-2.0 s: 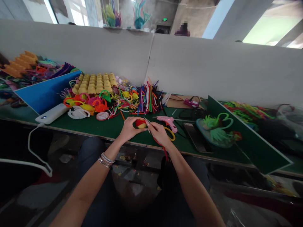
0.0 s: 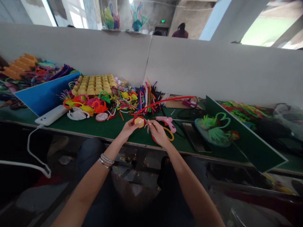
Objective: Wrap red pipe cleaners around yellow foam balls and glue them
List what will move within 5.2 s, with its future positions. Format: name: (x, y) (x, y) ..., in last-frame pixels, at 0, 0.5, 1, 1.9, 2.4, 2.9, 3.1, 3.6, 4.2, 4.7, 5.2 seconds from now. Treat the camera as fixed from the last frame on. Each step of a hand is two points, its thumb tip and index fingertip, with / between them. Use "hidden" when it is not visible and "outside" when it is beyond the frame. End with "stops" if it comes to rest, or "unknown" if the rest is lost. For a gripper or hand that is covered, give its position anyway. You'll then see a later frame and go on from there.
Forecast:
red pipe cleaner: (160, 102) (153, 93) (153, 101) (153, 113) (162, 115) (163, 118) stops
pink glue gun: (167, 121) (167, 121) (166, 120) (166, 114) (160, 115) (159, 115) (159, 114) (158, 115) (160, 114) stops
right hand: (149, 123)/(147, 126) (163, 115)/(163, 116) (166, 120)/(172, 119) (161, 119)/(169, 115) (157, 122)/(163, 114) (157, 122)/(162, 115) (157, 122)/(162, 116) (158, 121)/(161, 114) (160, 121)/(163, 115) (161, 121)/(164, 115) (163, 120)/(165, 115)

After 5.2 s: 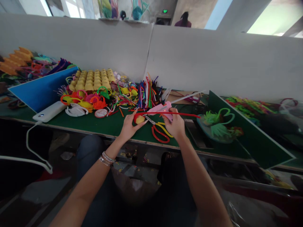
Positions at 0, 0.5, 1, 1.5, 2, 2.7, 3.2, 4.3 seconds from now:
red pipe cleaner: (164, 113) (164, 110) (164, 126) (153, 138) (149, 143) (149, 145) (141, 146) (122, 130)

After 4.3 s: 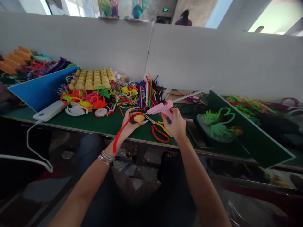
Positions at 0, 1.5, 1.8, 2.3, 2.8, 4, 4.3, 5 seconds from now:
yellow foam ball: (139, 118) (136, 115) (135, 115) (136, 115) (127, 110) (134, 117) (137, 122) (130, 115)
red pipe cleaner: (122, 129) (115, 126) (121, 128) (121, 122) (101, 117) (148, 129) (153, 143) (137, 116)
pink glue gun: (163, 108) (176, 110) (168, 114) (165, 115) stops
left hand: (145, 123)/(136, 107) (143, 120)/(134, 107) (142, 119)/(132, 108) (143, 120)/(133, 107) (134, 112)/(123, 104) (140, 121)/(132, 108) (140, 126)/(137, 111) (137, 120)/(130, 105)
right hand: (163, 116)/(168, 111) (173, 116)/(181, 112) (166, 118)/(171, 113) (150, 121)/(151, 109) (163, 115)/(161, 117) (165, 101)/(153, 100) (138, 136)/(140, 130) (144, 118)/(142, 122)

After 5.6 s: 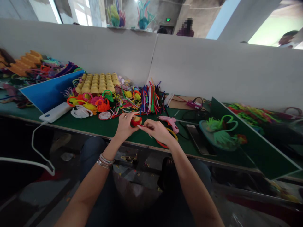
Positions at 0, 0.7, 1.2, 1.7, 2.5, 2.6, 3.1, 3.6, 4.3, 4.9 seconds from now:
left hand: (140, 125)/(137, 113) (143, 126)/(140, 116) (143, 128)/(138, 114) (144, 127)/(138, 121) (144, 128)/(138, 122) (144, 128)/(138, 122) (144, 128)/(137, 121) (144, 128)/(137, 121) (145, 129)/(138, 122) (141, 125)/(138, 116)
right hand: (141, 127)/(145, 130) (145, 124)/(146, 130) (149, 122)/(149, 128) (150, 124)/(150, 130) stops

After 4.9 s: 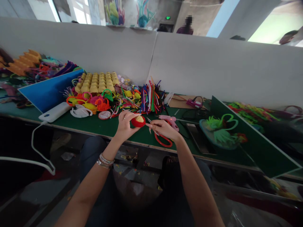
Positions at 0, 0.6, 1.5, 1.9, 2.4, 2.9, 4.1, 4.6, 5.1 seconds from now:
red pipe cleaner: (138, 124) (139, 122) (142, 119) (142, 120) (142, 120) (142, 121) (138, 116) stops
left hand: (141, 125)/(138, 115) (145, 128)/(142, 117) (146, 127)/(144, 117) (145, 129)/(144, 117) (144, 130)/(144, 118) (144, 130)/(144, 118) (136, 122)/(139, 113) (133, 122)/(138, 111) (133, 122)/(139, 111)

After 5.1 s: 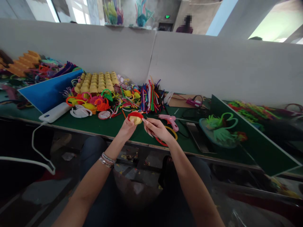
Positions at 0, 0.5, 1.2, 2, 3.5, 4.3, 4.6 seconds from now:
left hand: (132, 121)/(139, 111) (131, 117)/(139, 112) (131, 116)/(136, 111) (133, 118)/(138, 113) (141, 122)/(135, 115) (138, 116)/(140, 115) (130, 112)/(136, 113)
right hand: (145, 121)/(148, 131) (144, 120)/(145, 130) (146, 118)/(145, 121) (145, 120)/(146, 128) stops

